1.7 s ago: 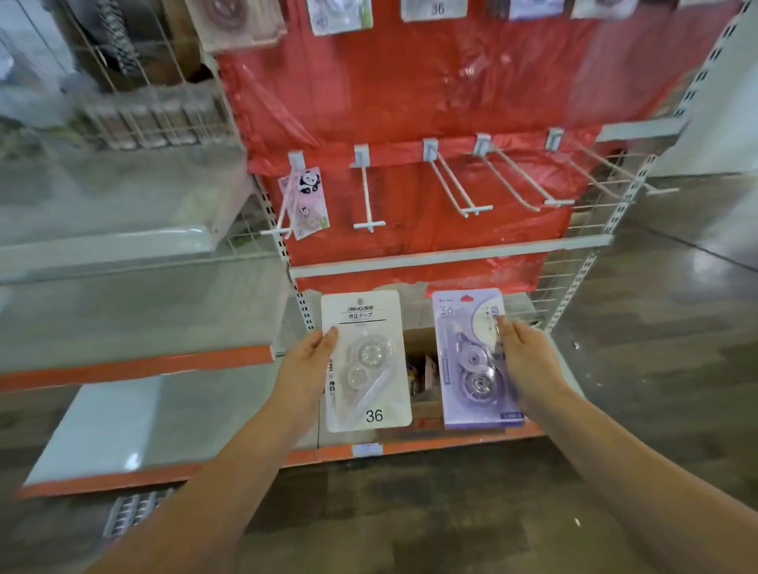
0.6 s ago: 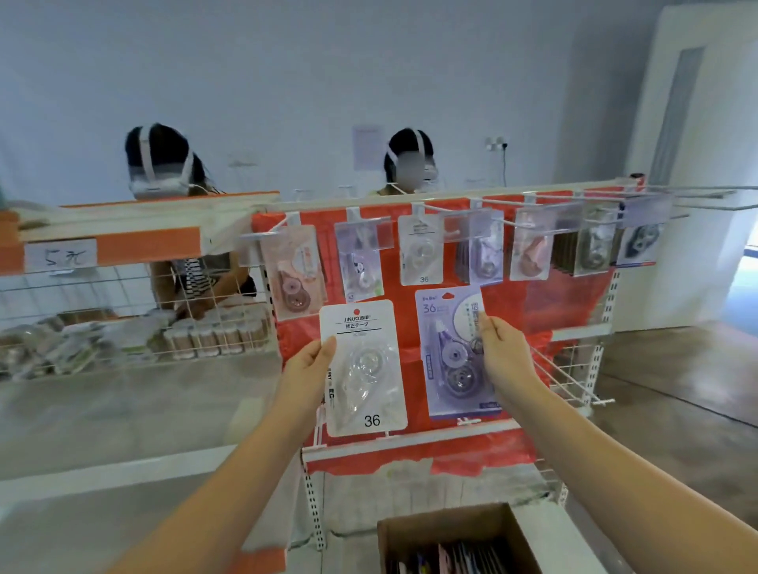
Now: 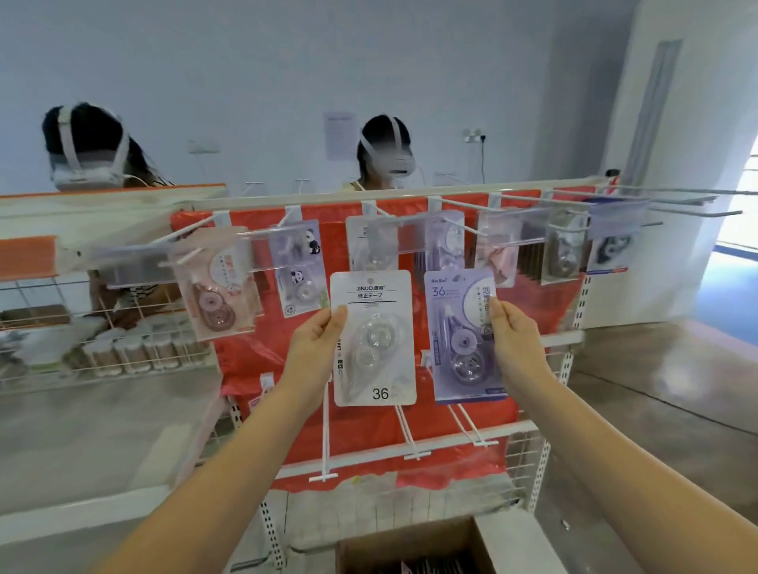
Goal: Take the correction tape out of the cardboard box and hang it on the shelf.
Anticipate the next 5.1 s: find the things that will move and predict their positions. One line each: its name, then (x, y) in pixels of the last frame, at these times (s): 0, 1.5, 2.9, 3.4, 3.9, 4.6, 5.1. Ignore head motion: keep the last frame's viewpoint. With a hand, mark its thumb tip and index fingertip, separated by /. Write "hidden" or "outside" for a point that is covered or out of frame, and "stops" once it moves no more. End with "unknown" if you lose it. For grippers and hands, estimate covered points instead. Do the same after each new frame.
white correction tape pack: (373, 338) (381, 289) hidden (365, 252) stops
purple correction tape pack: (465, 335) (483, 288) hidden (437, 252) stops
left hand: (344, 307)/(359, 310) (377, 267)/(388, 264) unknown
right hand: (490, 298)/(477, 321) (525, 252)/(508, 266) unknown

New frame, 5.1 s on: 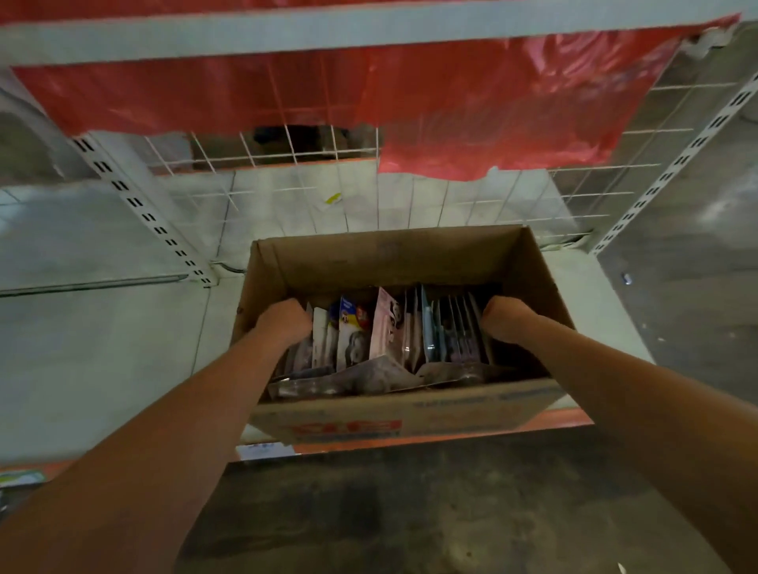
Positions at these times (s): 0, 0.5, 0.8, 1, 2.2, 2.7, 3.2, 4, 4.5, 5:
white correction tape pack: hidden hidden hidden hidden (310, 328) (301, 283) hidden hidden hidden hidden
purple correction tape pack: hidden hidden hidden hidden (495, 332) (485, 285) hidden hidden hidden hidden
left hand: (306, 312)/(301, 319) (305, 325)/(301, 327) (306, 326)/(302, 313) (308, 331)/(305, 322) (308, 304)/(318, 317) (277, 230)/(284, 240) unknown
right hand: (484, 317)/(487, 324) (470, 337)/(472, 332) (469, 342)/(471, 344) (465, 336)/(466, 351) (477, 332)/(477, 326) (465, 296)/(454, 282) unknown

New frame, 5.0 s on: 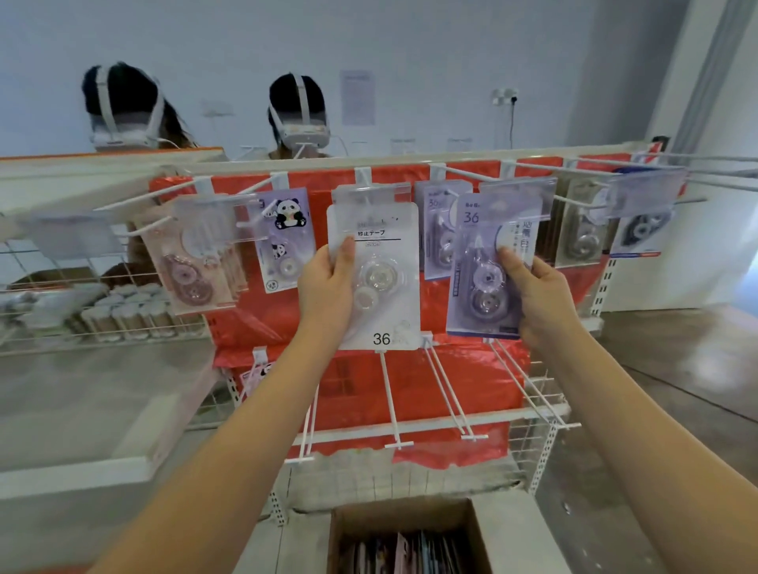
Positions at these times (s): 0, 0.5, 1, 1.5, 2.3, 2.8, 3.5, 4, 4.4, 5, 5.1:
white correction tape pack: (375, 276) (361, 279) (357, 253) (360, 240) (355, 229) stops
purple correction tape pack: (491, 266) (487, 273) (453, 239) (443, 237) (437, 229) stops
left hand: (349, 235)/(344, 270) (348, 237)/(342, 271) (344, 237)/(346, 240) (325, 234)/(340, 243) (360, 408)/(356, 409) (371, 535)/(369, 540) (361, 563)/(354, 560) (359, 569)/(351, 563) (359, 567)/(355, 567) (359, 566)/outside (356, 569)/outside
right hand: (497, 249)/(489, 250) (491, 254)/(485, 255) (446, 218)/(448, 231) (440, 225)/(445, 241) (490, 392)/(482, 398) (487, 531)/(486, 539) (452, 561)/(454, 559) (451, 573)/(453, 569) (450, 562)/(455, 559) stops

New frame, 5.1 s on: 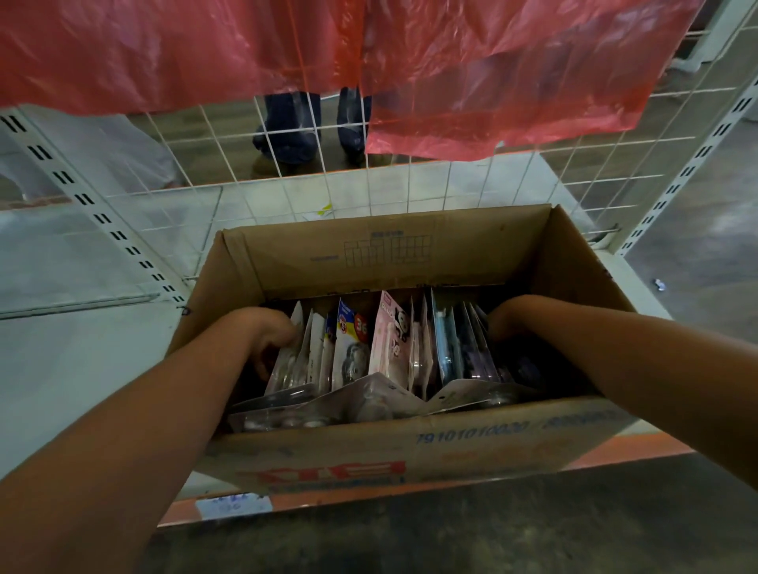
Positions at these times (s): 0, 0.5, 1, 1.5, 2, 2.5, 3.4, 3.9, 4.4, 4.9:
white correction tape pack: (285, 349) (256, 349) (75, 56) hidden hidden hidden hidden hidden hidden hidden
purple correction tape pack: hidden (523, 328) (716, 129) hidden hidden hidden hidden hidden hidden hidden
left hand: (291, 347)/(297, 360) (257, 342)/(257, 348) (152, 81)/(190, 130) unknown
right hand: (492, 343)/(497, 342) (502, 310)/(510, 304) (692, 102)/(666, 164) unknown

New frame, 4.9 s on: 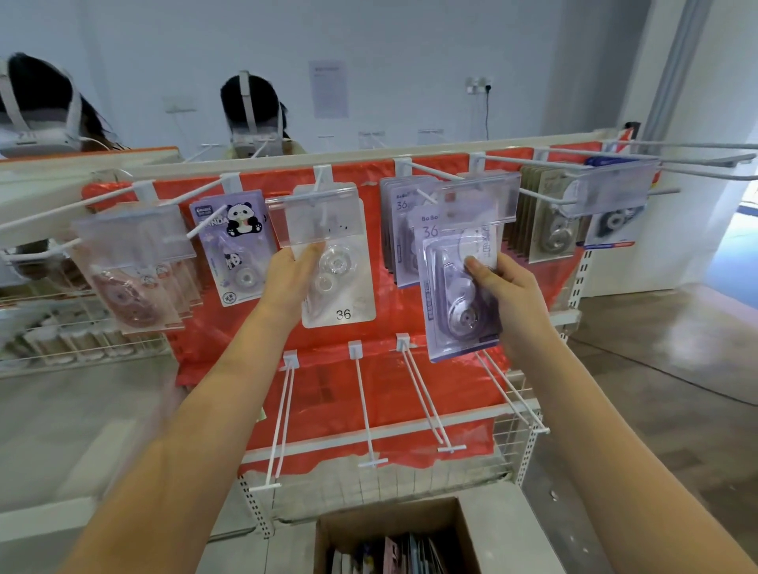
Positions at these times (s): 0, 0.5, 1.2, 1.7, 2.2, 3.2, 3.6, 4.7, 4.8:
white correction tape pack: (333, 263) (332, 261) (333, 238) (334, 233) (334, 233) hidden hidden hidden hidden
purple correction tape pack: (457, 288) (449, 274) (415, 233) (420, 228) (420, 228) hidden hidden hidden hidden
left hand: (327, 234)/(332, 245) (331, 231)/(328, 253) (313, 253)/(321, 255) (338, 360)/(336, 362) (334, 491)/(332, 493) (354, 566)/(351, 571) outside/(341, 569) (353, 568)/(358, 573) (355, 566)/(358, 573)
right hand: (465, 262)/(458, 266) (454, 258)/(449, 259) (418, 218)/(425, 224) (431, 354)/(433, 361) (504, 476)/(502, 485) (427, 561)/(428, 570) (405, 560)/(414, 557) (406, 557)/(417, 553) (407, 555)/(416, 550)

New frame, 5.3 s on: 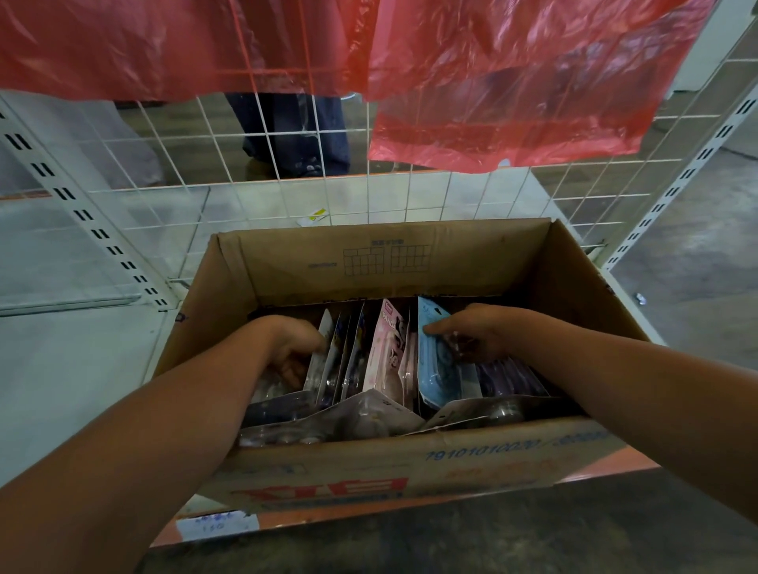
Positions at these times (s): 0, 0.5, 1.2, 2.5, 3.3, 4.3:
white correction tape pack: (319, 350) (313, 350) (312, 353) (306, 364) (271, 171) hidden
blue correction tape pack: (437, 354) (437, 354) (442, 359) (451, 360) (488, 165) hidden
left hand: (323, 350)/(322, 361) (309, 349)/(305, 350) (309, 356)/(311, 356) (316, 363)/(318, 363) (255, 114)/(269, 154) unknown
right hand: (422, 333)/(436, 334) (427, 339)/(438, 340) (447, 365)/(444, 346) (449, 343)/(436, 342) (493, 130)/(473, 160) unknown

